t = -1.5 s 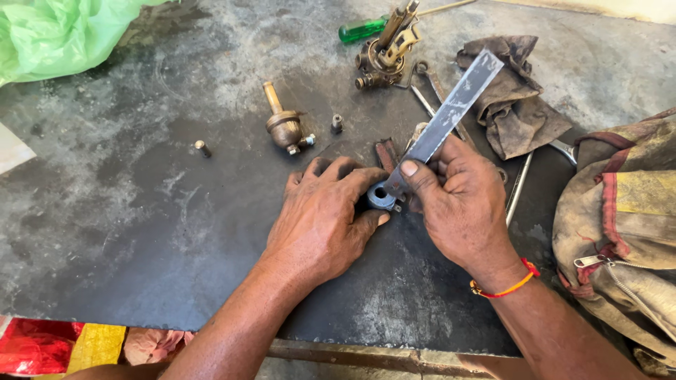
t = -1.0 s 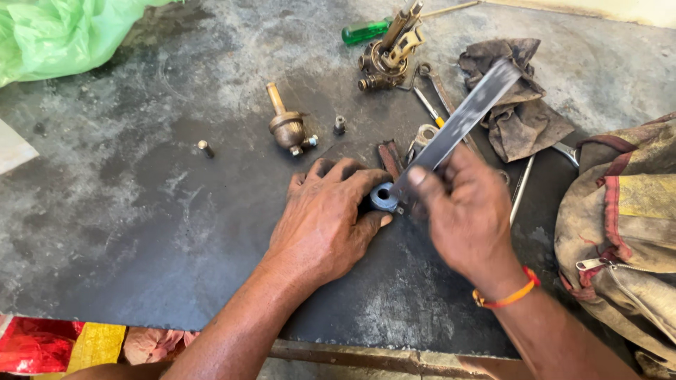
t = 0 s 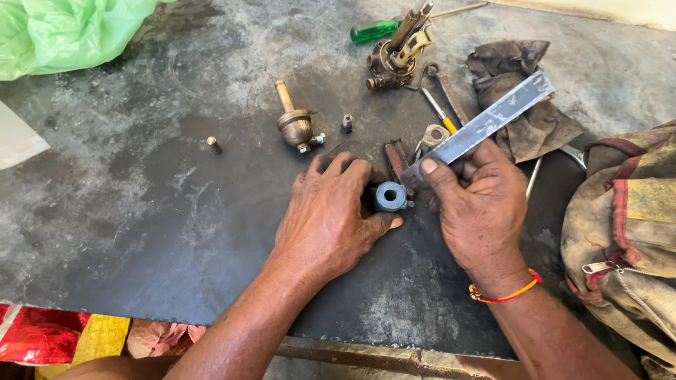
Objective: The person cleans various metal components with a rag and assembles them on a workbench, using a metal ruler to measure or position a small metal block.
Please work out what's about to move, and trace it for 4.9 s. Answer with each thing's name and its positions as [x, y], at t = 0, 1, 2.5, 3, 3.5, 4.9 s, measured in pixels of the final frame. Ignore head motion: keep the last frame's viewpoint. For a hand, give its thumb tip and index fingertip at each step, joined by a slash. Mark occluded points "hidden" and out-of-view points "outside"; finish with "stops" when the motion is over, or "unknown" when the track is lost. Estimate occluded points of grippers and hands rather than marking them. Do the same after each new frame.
flat steel ruler: [477, 130] [437, 122] [464, 102] [444, 106] [455, 105] [448, 113]
blue cylindrical coil with hole: [390, 197] [388, 199] [387, 170] [382, 169] stops
left hand: [396, 226]/[372, 181] [393, 229]/[370, 183] [394, 195]/[377, 154] [392, 194]/[374, 158] [394, 196]/[373, 164] [389, 195]/[378, 155]
right hand: [426, 166]/[432, 144] [400, 166]/[402, 156] [414, 137]/[417, 130] [405, 141]/[405, 140] [410, 139]/[409, 137] [406, 149]/[403, 140]

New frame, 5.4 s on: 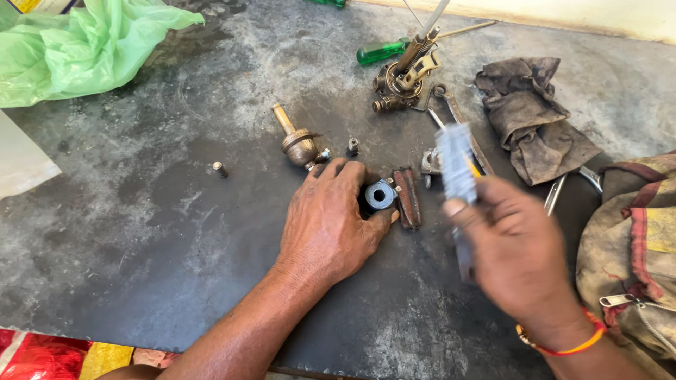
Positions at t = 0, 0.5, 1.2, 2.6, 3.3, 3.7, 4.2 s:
flat steel ruler: [459, 195] [417, 234] [413, 225] [450, 213] [422, 216] [421, 216] [416, 209]
left hand: [388, 218]/[363, 191] [388, 213]/[362, 187] [389, 211]/[363, 187] [382, 213]/[378, 163] [388, 215]/[368, 185] [388, 215]/[371, 181] [387, 217]/[370, 188]
right hand: [449, 209]/[441, 191] [417, 254]/[416, 177] [417, 247]/[413, 178] [454, 232]/[456, 179] [425, 234]/[413, 176] [424, 235]/[414, 173] [421, 227]/[410, 170]

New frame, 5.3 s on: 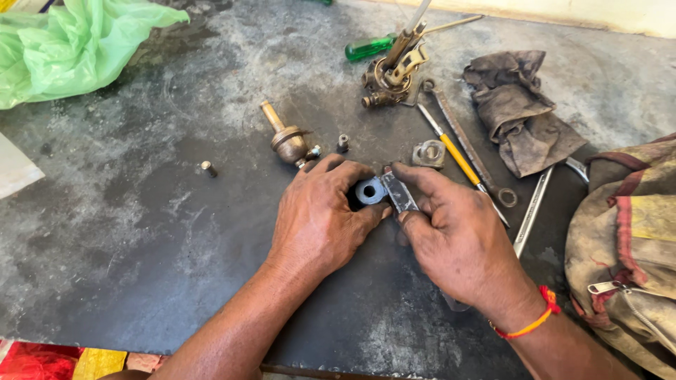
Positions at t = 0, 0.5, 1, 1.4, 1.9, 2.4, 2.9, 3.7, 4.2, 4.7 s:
flat steel ruler: [406, 204] [396, 192] [398, 189] [424, 198] [429, 201] [437, 201] [438, 197] [414, 183] [418, 220] [422, 260]
blue cylindrical coil with hole: [370, 191] [368, 194] [371, 195] [370, 191] [373, 195] [376, 192] [373, 191] [366, 196] [375, 191] [355, 187]
left hand: [383, 211]/[369, 178] [381, 214]/[370, 179] [385, 214]/[370, 180] [385, 215]/[370, 181] [384, 215]/[369, 182] [389, 213]/[370, 182] [386, 213]/[371, 180] [382, 213]/[369, 181] [378, 214]/[367, 183] [379, 196]/[360, 166]
right hand: [407, 215]/[398, 166] [402, 201]/[391, 159] [404, 203]/[396, 161] [428, 216]/[427, 169] [433, 219]/[422, 168] [429, 224]/[416, 172] [436, 219]/[424, 169] [422, 199]/[412, 157] [399, 199]/[394, 157] [424, 208]/[433, 174]

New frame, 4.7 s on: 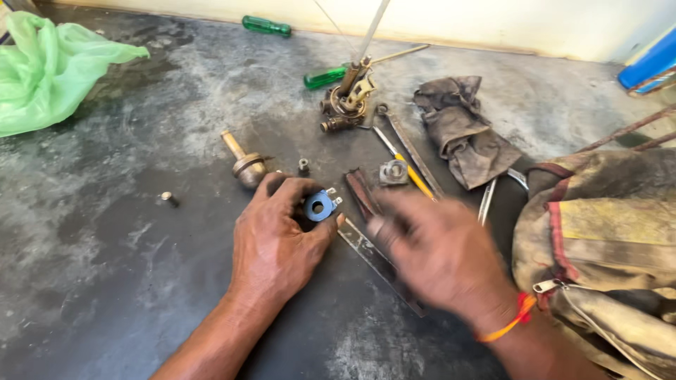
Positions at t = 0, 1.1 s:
blue cylindrical coil with hole: [318, 208] [368, 223]
dirty brown rag: [462, 131] [393, 169]
left hand: [341, 216]/[322, 187] [383, 247]/[364, 210]
right hand: [384, 225]/[390, 191] [396, 195]/[400, 184]

